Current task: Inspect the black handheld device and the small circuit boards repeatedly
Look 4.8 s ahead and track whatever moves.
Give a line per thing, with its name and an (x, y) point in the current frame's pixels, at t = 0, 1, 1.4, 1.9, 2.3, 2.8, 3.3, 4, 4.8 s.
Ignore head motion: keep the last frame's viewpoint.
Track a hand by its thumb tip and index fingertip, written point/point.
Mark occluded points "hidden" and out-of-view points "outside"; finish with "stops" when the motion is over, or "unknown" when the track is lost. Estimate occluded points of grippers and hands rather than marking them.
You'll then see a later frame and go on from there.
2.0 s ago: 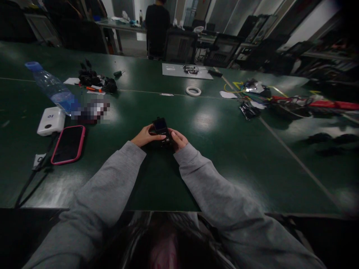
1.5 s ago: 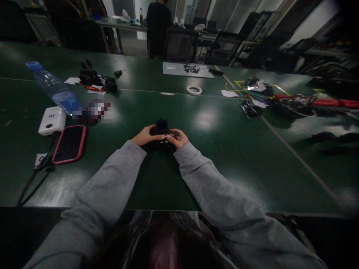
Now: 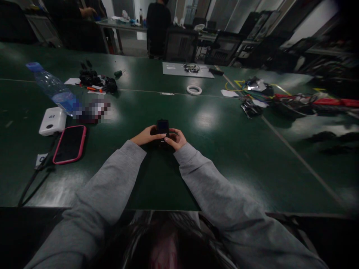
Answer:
black handheld device casing: (163, 132) (164, 132) (164, 132) (163, 132) (163, 132) (162, 129) (168, 125) (153, 128) (161, 127)
left hand: (165, 136)/(163, 130) (165, 136)/(163, 130) (164, 137)/(163, 130) (164, 137)/(162, 131) (164, 137)/(163, 131) (163, 133)/(162, 128) (157, 118)/(165, 123) (140, 114)/(159, 120) (141, 114)/(162, 122)
right hand: (165, 138)/(170, 130) (166, 137)/(171, 130) (166, 137)/(172, 129) (165, 137)/(172, 129) (166, 137)/(172, 131) (169, 133)/(173, 128) (169, 130)/(176, 122) (155, 142)/(161, 128) (157, 136)/(167, 121)

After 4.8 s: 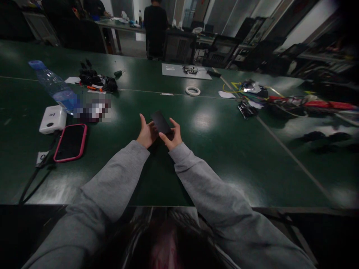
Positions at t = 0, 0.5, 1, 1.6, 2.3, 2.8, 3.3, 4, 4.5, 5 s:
black handheld device casing: (162, 126) (151, 127) (153, 126) (149, 123) (172, 117) (167, 127) (166, 131) (167, 130) hidden hidden
left hand: (143, 113)/(163, 121) (142, 113)/(160, 121) (140, 113)/(158, 118) (137, 113)/(153, 118) (135, 114)/(152, 111) (135, 114)/(150, 110) stops
right hand: (158, 135)/(168, 121) (150, 145)/(154, 127) (151, 145)/(159, 123) (146, 148)/(151, 128) (169, 132)/(183, 116) (168, 135)/(172, 124) (176, 124)/(174, 127) (166, 136)/(176, 120) unknown

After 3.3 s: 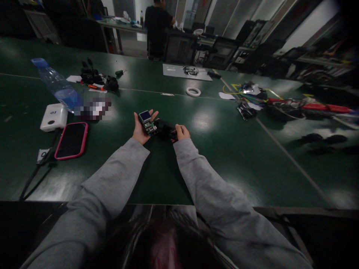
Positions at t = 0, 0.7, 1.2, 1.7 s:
right hand: (177, 123)/(174, 126) (167, 136)/(176, 120) unknown

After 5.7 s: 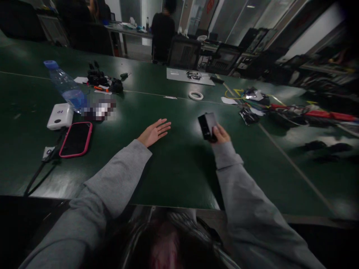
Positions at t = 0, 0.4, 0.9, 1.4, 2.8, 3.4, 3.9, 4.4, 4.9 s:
black handheld device casing: (209, 127) (170, 132) (166, 131) (166, 133) stops
left hand: (162, 120)/(167, 120) (169, 134)/(166, 129) (165, 135)/(163, 129) (165, 136)/(160, 131) (165, 137)/(165, 128) (165, 137)/(165, 128) (165, 137)/(165, 129) (165, 136)/(164, 129) (160, 125)/(159, 130)
right hand: (213, 127)/(214, 123) (175, 127)/(170, 130) (169, 136)/(168, 132) (170, 136)/(171, 132) (171, 134)/(175, 135) (171, 135)/(174, 135) stops

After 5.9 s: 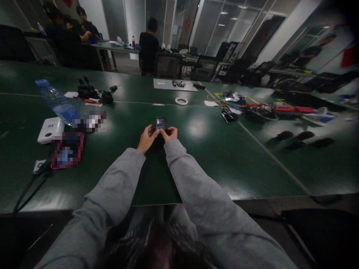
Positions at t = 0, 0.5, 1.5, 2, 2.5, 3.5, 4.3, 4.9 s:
black handheld device casing: (160, 126) (156, 127) (158, 126) (156, 128) (158, 122) (151, 127) (154, 126) (150, 124)
right hand: (161, 129)/(169, 129) (156, 133)/(160, 128) (158, 129)/(165, 124) (159, 130)/(161, 128) (159, 125)/(163, 124) (148, 134)/(151, 124) (155, 126)/(158, 125) (148, 132)/(152, 123)

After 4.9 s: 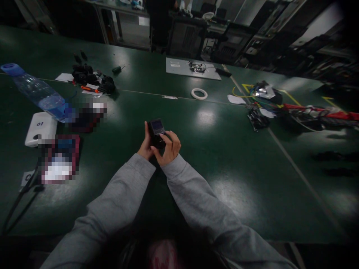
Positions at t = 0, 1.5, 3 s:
black handheld device casing: (158, 134) (166, 133) (281, 149)
left hand: (146, 121)/(163, 125) (142, 124)/(156, 119) (141, 123)/(155, 121)
right hand: (154, 147)/(161, 135) (176, 134)/(170, 127) (271, 145)/(311, 148)

